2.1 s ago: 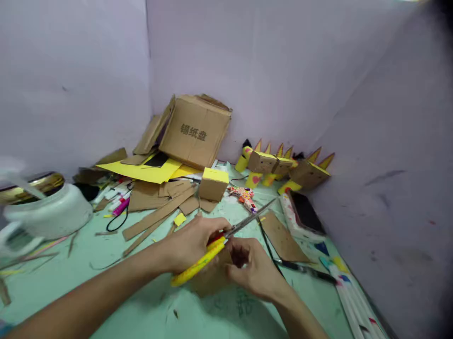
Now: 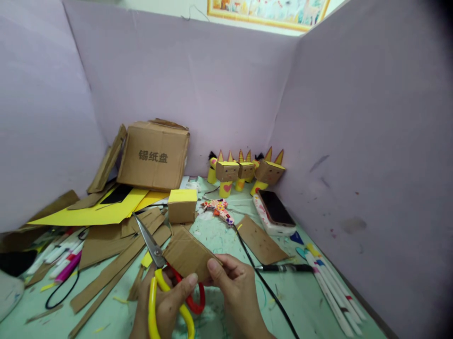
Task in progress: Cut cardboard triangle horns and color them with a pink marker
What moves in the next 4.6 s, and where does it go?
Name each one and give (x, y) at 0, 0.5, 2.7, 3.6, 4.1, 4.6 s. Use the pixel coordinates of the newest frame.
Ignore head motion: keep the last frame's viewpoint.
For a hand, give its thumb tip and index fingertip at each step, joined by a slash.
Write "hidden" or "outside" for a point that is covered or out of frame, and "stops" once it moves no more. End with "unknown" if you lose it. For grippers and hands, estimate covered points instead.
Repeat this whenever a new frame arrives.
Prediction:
scissors with yellow and red handles: (162, 270) (165, 270) hidden hidden (182, 288) (182, 287)
small brown cardboard piece: (189, 254) (193, 251) (215, 236) (213, 237) (210, 240) (210, 241)
right hand: (208, 260)/(202, 264) (201, 269)/(198, 271) (222, 254)/(217, 247) (220, 256)/(215, 256) (217, 258)/(214, 259) (217, 258)/(215, 262)

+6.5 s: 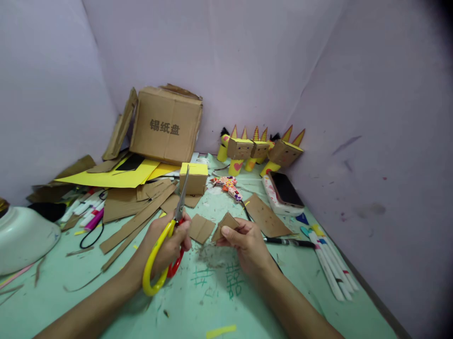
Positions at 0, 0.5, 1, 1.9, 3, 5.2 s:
scissors with yellow and red handles: hidden (181, 227) (185, 236) (185, 234) (179, 229) hidden
small brown cardboard piece: (226, 227) (218, 235) (209, 250) (213, 238) (206, 233) (208, 238)
right hand: (220, 228)/(218, 228) (211, 239)/(211, 241) (201, 261)/(211, 263) (213, 244)/(216, 248) (207, 234)/(208, 244) (207, 234)/(209, 244)

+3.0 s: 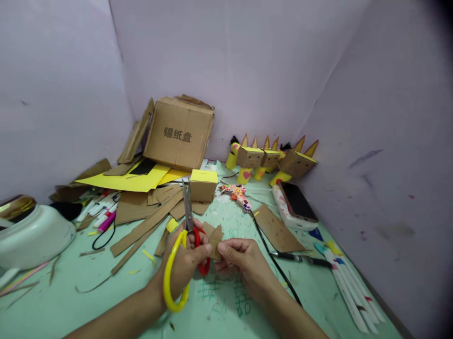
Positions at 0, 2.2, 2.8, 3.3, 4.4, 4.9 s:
scissors with yellow and red handles: (189, 235) hidden (198, 243) (198, 241) stops
small brown cardboard piece: (216, 242) (218, 247) (222, 250) (224, 243) (220, 246) (219, 246)
right hand: (218, 243)/(218, 254) (217, 243)/(219, 254) (217, 247)/(221, 255) (223, 241)/(225, 241) (217, 243)/(224, 255) (218, 243)/(227, 254)

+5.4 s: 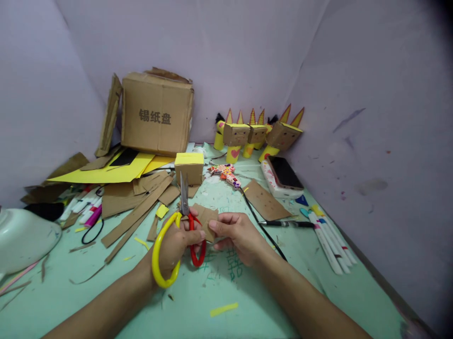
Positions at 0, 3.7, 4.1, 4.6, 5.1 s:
scissors with yellow and red handles: (183, 222) hidden (178, 214) (181, 220) (176, 220)
small brown cardboard piece: (208, 224) (216, 216) (211, 233) (204, 238) (213, 217)
right hand: (206, 222)/(211, 230) (217, 212)/(219, 215) (209, 228)/(212, 229) (202, 242)/(201, 248) (206, 225)/(204, 221)

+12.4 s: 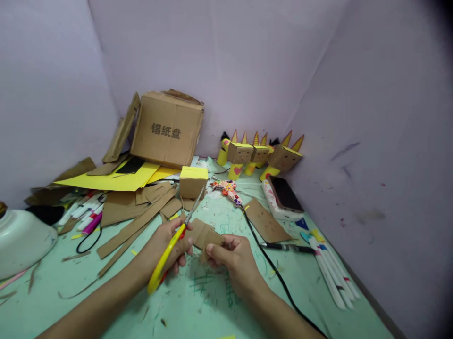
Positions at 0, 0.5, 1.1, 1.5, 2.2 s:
small brown cardboard piece: (212, 242) (209, 250) (207, 253) stops
right hand: (206, 248)/(211, 255) (202, 258)/(205, 266) (198, 258)/(195, 265) (200, 255)/(208, 271) (199, 253)/(206, 269)

